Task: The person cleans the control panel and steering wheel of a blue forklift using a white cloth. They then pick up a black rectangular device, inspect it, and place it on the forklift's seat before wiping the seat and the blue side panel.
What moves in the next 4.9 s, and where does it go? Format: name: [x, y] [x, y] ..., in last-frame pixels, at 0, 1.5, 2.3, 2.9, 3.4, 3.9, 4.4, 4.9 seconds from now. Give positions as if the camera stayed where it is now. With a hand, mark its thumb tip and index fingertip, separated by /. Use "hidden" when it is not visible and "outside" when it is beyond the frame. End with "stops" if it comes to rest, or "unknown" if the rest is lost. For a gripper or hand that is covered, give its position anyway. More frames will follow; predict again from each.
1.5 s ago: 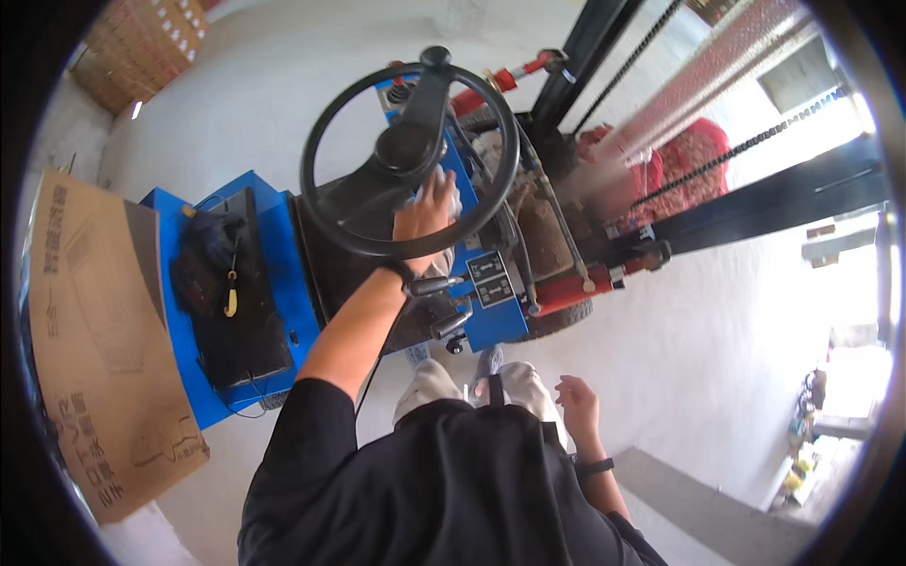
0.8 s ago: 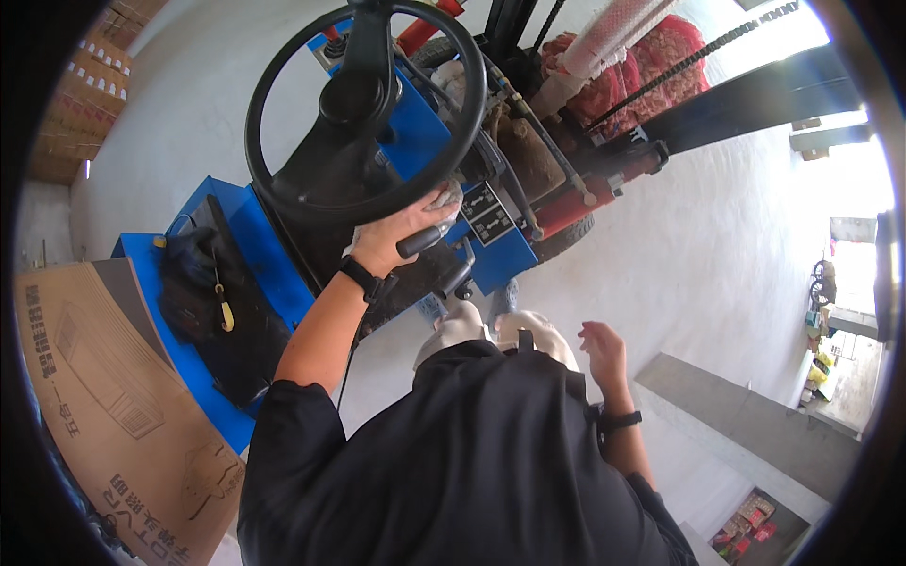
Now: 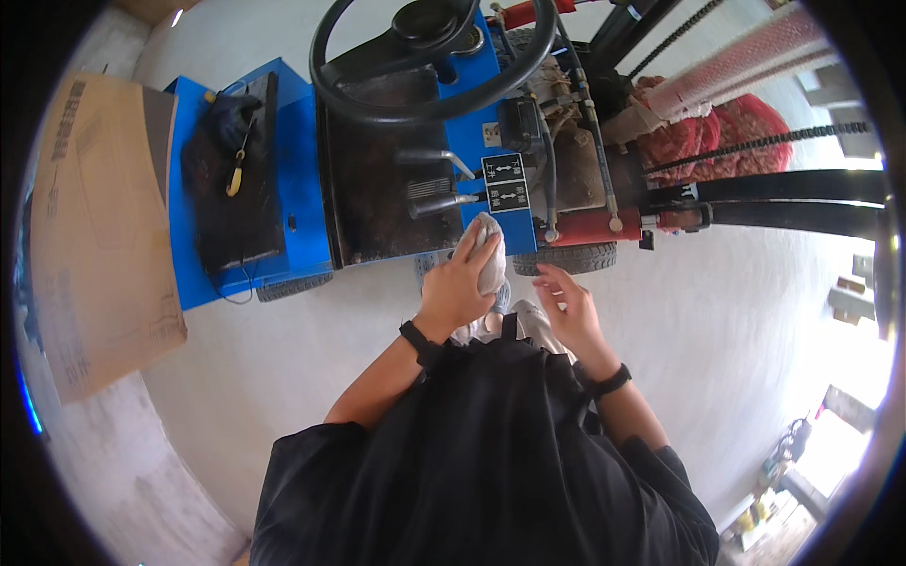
white cloth: [488, 250] [510, 173] [484, 162] [486, 176] [502, 197] [521, 182] [506, 152] [497, 127]
left hand: [488, 292]/[499, 233] [457, 203]/[460, 158] [450, 201]/[462, 163] [436, 200]/[450, 167] [457, 221]/[440, 183] [477, 208]/[440, 190] [486, 213]/[437, 198] [477, 202]/[431, 201]
right hand: [540, 291]/[542, 265] [512, 218]/[498, 171] [488, 189]/[487, 146] [485, 200]/[493, 159] [506, 225]/[511, 180] [527, 214]/[518, 166] [511, 182]/[498, 143] [496, 153]/[490, 115]

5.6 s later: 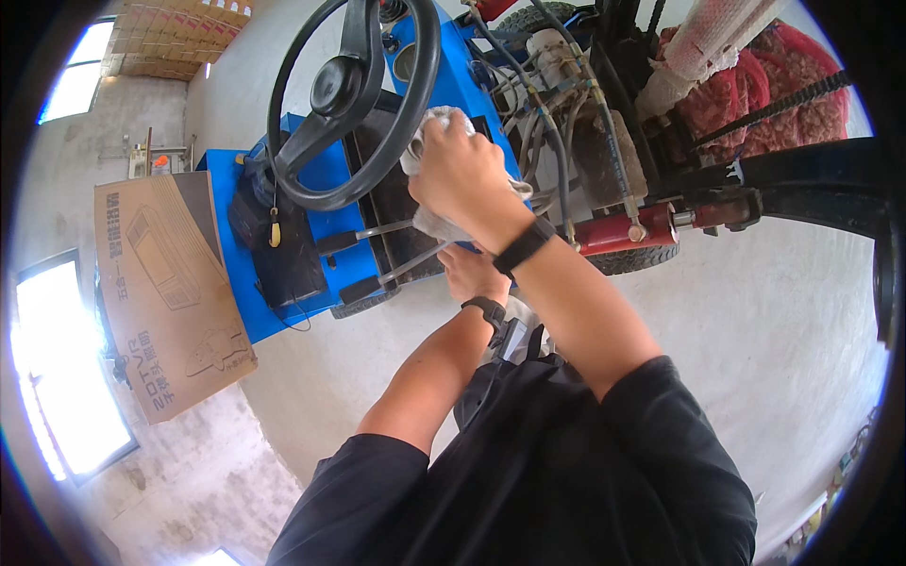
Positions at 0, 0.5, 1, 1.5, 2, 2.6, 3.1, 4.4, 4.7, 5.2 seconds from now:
white cloth: [433, 163] [440, 180] [474, 204] [511, 174] [526, 96] [520, 137] [510, 113] [532, 163] [519, 188] [509, 217]
left hand: [487, 241]/[457, 248] [508, 246]/[460, 242] [496, 239]/[454, 236] [487, 238]/[451, 235] [492, 236]/[457, 234] [494, 237]/[457, 234] [495, 232]/[460, 227] [471, 244]/[440, 239] [459, 245]/[428, 241] [456, 242]/[427, 239]
right hand: [431, 177]/[441, 137] [439, 200]/[454, 157] [484, 234]/[482, 187] [494, 142]/[496, 121] [462, 154]/[458, 152] [465, 191]/[451, 176] [462, 170]/[460, 167] [521, 194]/[520, 135] [520, 206]/[502, 159] [511, 229]/[496, 190]

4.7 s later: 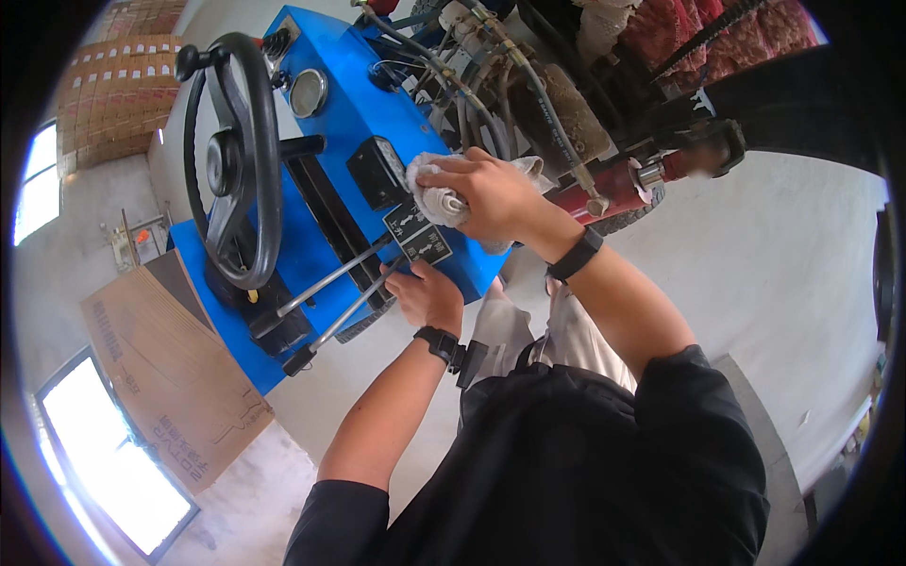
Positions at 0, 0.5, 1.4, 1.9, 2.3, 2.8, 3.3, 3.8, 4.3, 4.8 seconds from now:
white cloth: [446, 194] [444, 227] [422, 166] [413, 155] [433, 174] [426, 159] [454, 190] [422, 120] [425, 151] [451, 217]
right hand: [453, 212]/[418, 168] [451, 239]/[422, 203] [430, 188]/[404, 150] [430, 169]/[396, 139] [447, 171]/[406, 158] [450, 159]/[397, 147] [457, 202]/[427, 187] [410, 126]/[394, 100] [446, 163]/[397, 146] [453, 250]/[432, 202]

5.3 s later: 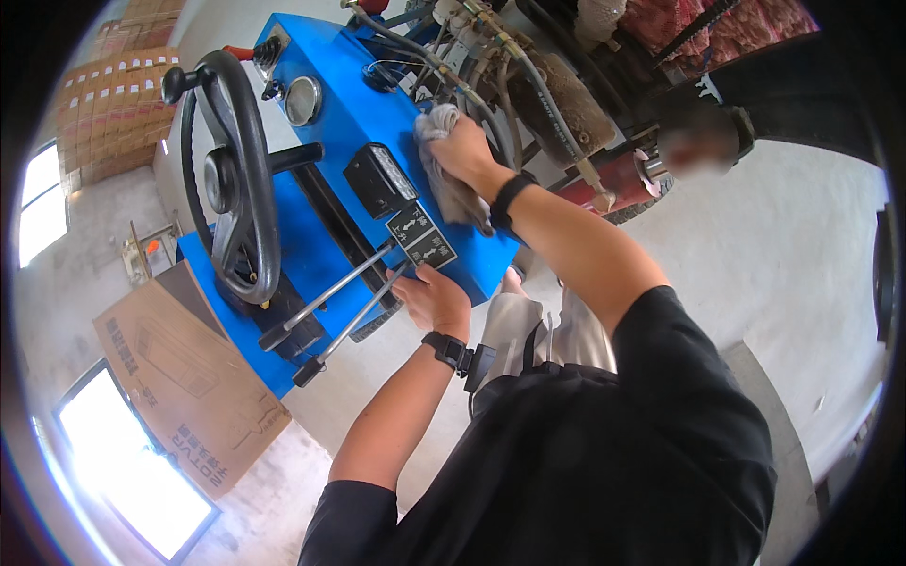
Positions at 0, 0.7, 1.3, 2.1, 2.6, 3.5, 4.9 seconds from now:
white cloth: [447, 170] [437, 131] [415, 119] [334, 82] [342, 90] [392, 96] [501, 272]
left hand: [416, 265]/[394, 268] [424, 269]/[395, 270] [431, 272]/[400, 273] [429, 275]/[399, 277] [437, 275]/[404, 280] [445, 252]/[410, 258] [257, 273]/[238, 287]
right hand: [426, 142]/[433, 130] [417, 108]/[433, 104] [415, 120]/[409, 107] [345, 91]/[334, 74] [354, 105]/[345, 106] [430, 97]/[389, 103] [491, 284]/[481, 251]

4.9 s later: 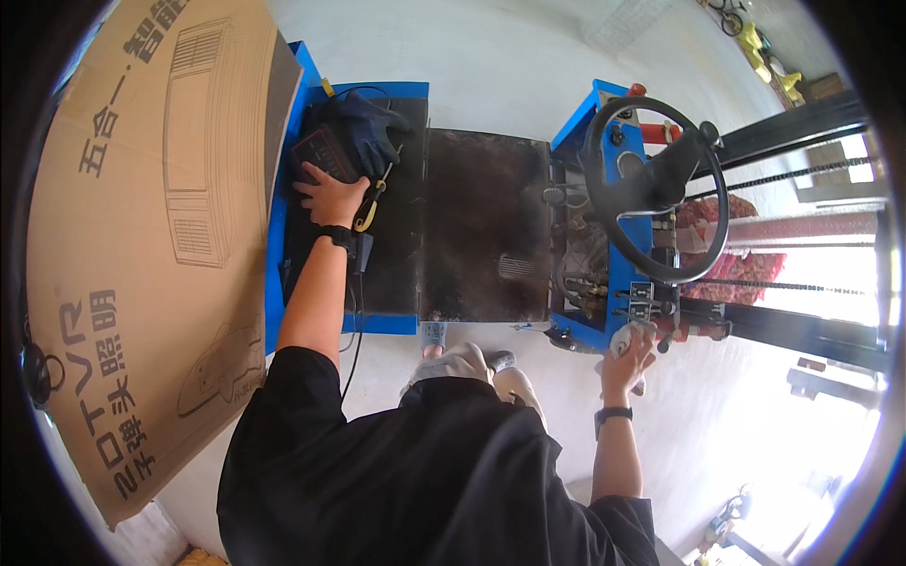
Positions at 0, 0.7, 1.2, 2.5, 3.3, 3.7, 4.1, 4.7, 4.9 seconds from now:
black rectangular charger with cables: [326, 158] [306, 190] [185, 391] outside outside [334, 539] [351, 510] [354, 511] [344, 504]
left hand: [361, 180]/[304, 167] [293, 260]/[272, 192] [235, 491]/[181, 396] outside outside [344, 543]/[332, 531] [370, 492]/[365, 477] [368, 506]/[343, 495] [357, 517]/[333, 504]
right hand: [616, 349]/[635, 327] [609, 334]/[643, 308] [614, 339]/[629, 324] outside outside [360, 559]/[358, 548] [371, 549]/[372, 541] [375, 538]/[377, 530] [371, 548]/[371, 540]

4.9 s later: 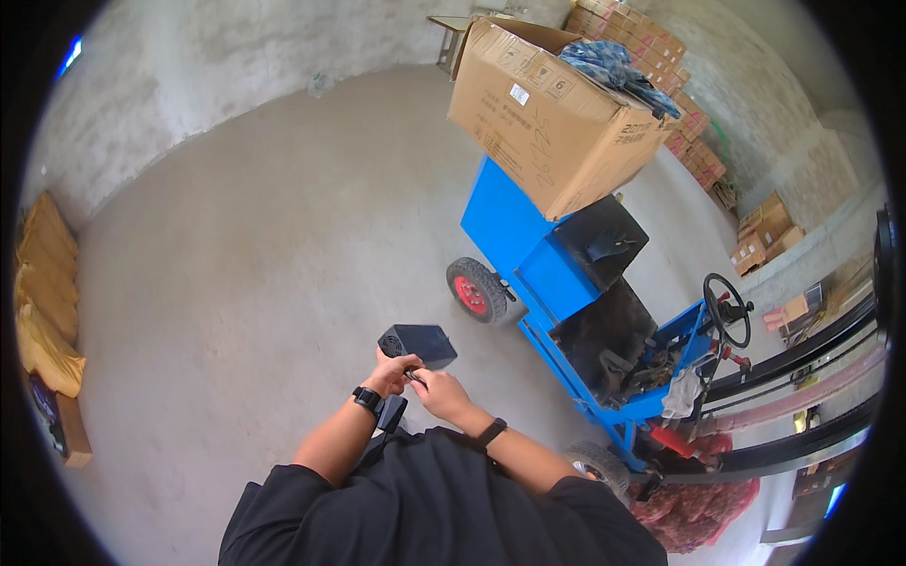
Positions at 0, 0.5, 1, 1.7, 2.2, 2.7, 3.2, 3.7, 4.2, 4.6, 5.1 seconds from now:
black rectangular charger with cables: [418, 345] [432, 324] [441, 392] [456, 307] [451, 295] [500, 333] [565, 371] [617, 369] [651, 365] [644, 337] [629, 349]
left hand: [419, 361]/[388, 343] [411, 354]/[391, 311] [398, 398]/[414, 348] [437, 331]/[422, 312] [416, 331]/[406, 299] [446, 355]/[453, 338] [524, 373]/[530, 364] [604, 351]/[593, 354] [644, 342]/[628, 340] [634, 311]/[630, 316] [628, 323]/[614, 332]
right hand: [413, 383]/[418, 381] [433, 393]/[440, 395] [503, 336]/[506, 335] [487, 339]/[497, 310] [463, 351]/[463, 347] [490, 356]/[468, 359] [573, 367]/[550, 360] [682, 380]/[657, 360] [685, 365]/[661, 364] [668, 345]/[653, 342] [638, 353]/[633, 357]

